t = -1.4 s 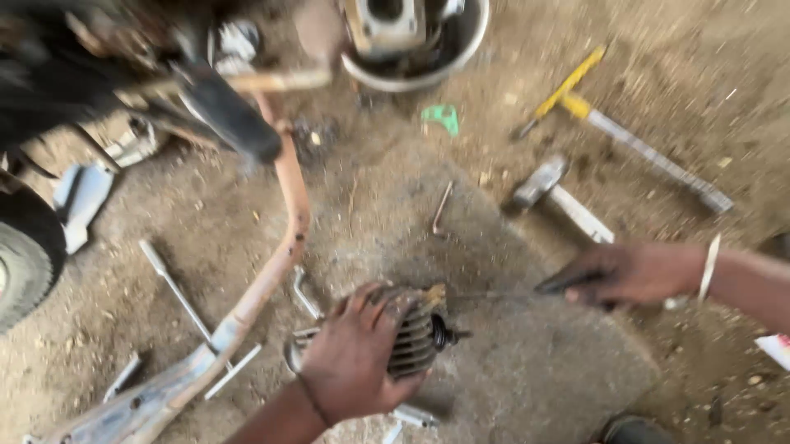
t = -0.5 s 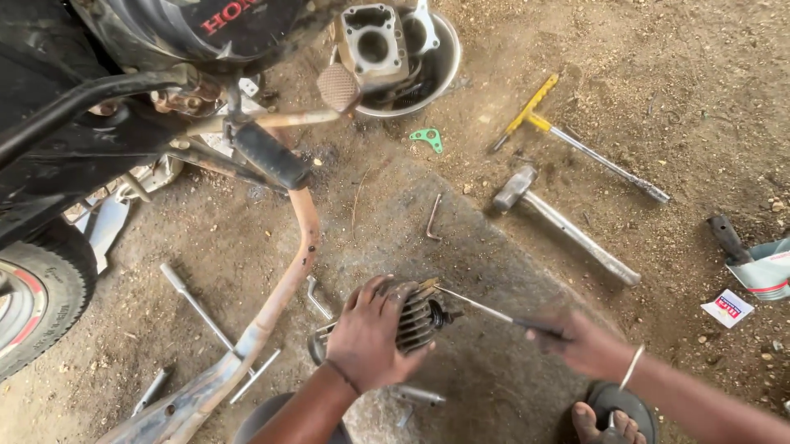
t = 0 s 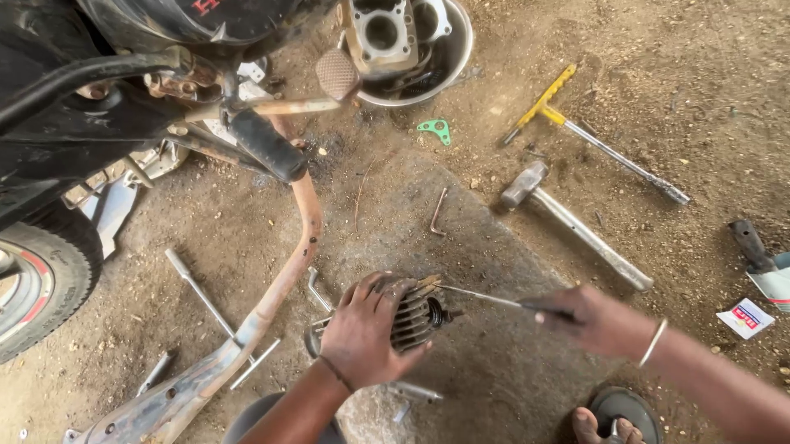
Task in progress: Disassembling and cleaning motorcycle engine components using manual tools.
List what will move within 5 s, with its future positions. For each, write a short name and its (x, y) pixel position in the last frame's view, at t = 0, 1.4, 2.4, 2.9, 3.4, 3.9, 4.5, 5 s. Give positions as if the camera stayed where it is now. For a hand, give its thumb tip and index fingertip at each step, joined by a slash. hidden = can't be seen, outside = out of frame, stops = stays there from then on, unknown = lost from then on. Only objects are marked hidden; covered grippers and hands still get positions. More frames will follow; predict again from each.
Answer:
finned metal cylinder head: (397, 318) (406, 309) (405, 308) (405, 306) (405, 307) (414, 306) stops
green-handled screwdriver: (516, 305) (511, 300) (514, 278) (535, 312) (524, 317) (496, 306) (521, 322) (506, 324)
left hand: (430, 348)/(403, 282) (429, 332)/(407, 274) (425, 330)/(401, 275) (439, 355)/(418, 285) (423, 332)/(402, 272) stops
right hand: (532, 327)/(514, 306) (535, 314)/(509, 301) (539, 287)/(547, 302) (552, 338)/(535, 323) (547, 345)/(519, 315) (538, 332)/(512, 320) (546, 344)/(527, 328) (527, 334)/(513, 321)

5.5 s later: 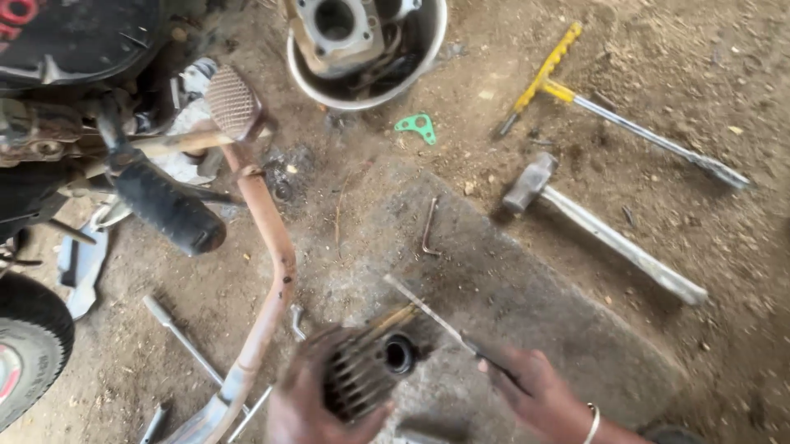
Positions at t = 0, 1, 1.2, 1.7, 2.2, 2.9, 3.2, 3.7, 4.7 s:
finned metal cylinder head: (370, 365) (331, 388) (338, 390) (339, 398) (345, 393) (342, 382) (337, 382) (369, 389) (413, 365)
green-handled screwdriver: (457, 334) (434, 354) (442, 371) (454, 371) (473, 365) (486, 296) (462, 301) (557, 358) (577, 348)
left hand: (378, 392)/(336, 328) outside/(277, 400) outside/(276, 405) outside/(278, 417) outside/(272, 417) outside/(277, 400) outside/(283, 389) outside/(370, 381) outside
right hand: (477, 361)/(464, 337) (458, 404)/(438, 367) (465, 411)/(445, 374) (484, 417)/(465, 385) (501, 413)/(482, 376) (518, 321)/(486, 298) (493, 319)/(465, 297) (603, 388)/(585, 354) (593, 397)/(592, 360)

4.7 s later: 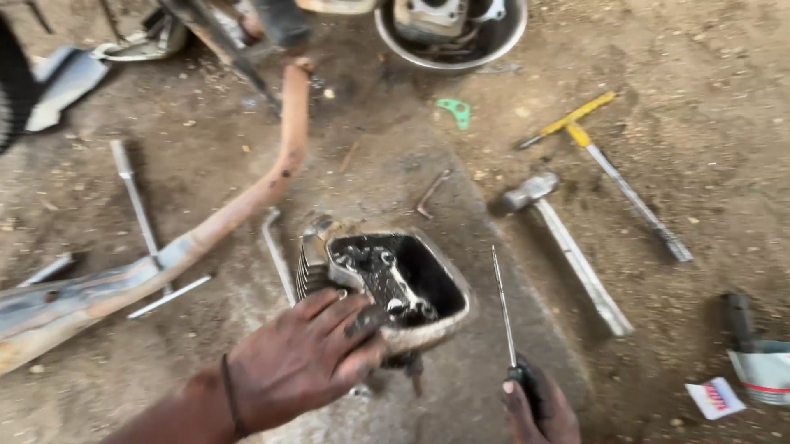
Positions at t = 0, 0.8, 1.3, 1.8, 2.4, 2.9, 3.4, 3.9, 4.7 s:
finned metal cylinder head: (388, 286) (396, 315) stops
green-handled screwdriver: (510, 345) (515, 321) (520, 306) (494, 295) stops
left hand: (345, 361)/(378, 338) (305, 409)/(372, 397) (350, 373)/(368, 341) (356, 361)/(355, 353) (374, 348)/(366, 344) (356, 349)/(365, 338) (357, 354)/(359, 349) (368, 358)/(363, 358) (375, 363)/(383, 362)
right hand: (507, 386)/(517, 360) (530, 361)/(540, 346) (540, 345)/(548, 322) (531, 362)/(519, 325) (461, 382)/(463, 358) (443, 386)/(442, 359) (441, 387)/(440, 364) (410, 373)/(405, 353) (405, 358)/(399, 359)

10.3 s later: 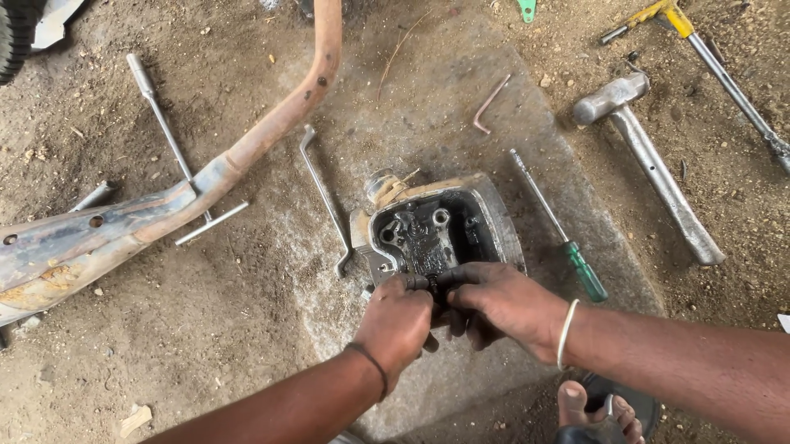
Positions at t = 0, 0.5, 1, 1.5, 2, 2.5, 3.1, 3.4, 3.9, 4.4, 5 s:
left hand: (428, 305)/(434, 310) (427, 306)/(430, 300) (427, 304)/(429, 298) (425, 302)/(428, 294) (425, 297)/(430, 295) (428, 296)/(433, 293) (429, 293)/(432, 299) (428, 296)/(433, 295) (427, 301)/(429, 302) stops

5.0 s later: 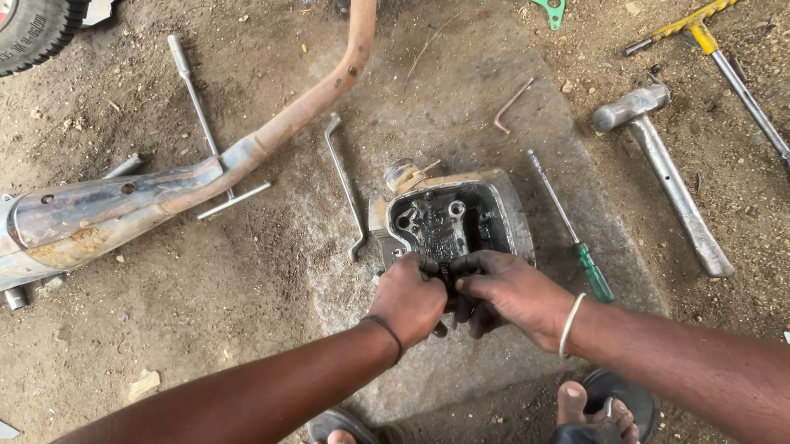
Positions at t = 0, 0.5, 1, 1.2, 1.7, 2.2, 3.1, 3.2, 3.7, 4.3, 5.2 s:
left hand: (439, 282)/(437, 281) (434, 284)/(436, 271) (438, 286)/(442, 277) (437, 286)/(443, 277) (441, 290)/(436, 264) (446, 293)/(440, 264) (449, 296)/(436, 284) (444, 298)/(433, 288) (447, 291)/(443, 293) (444, 290)/(443, 278) (442, 290)/(442, 278)

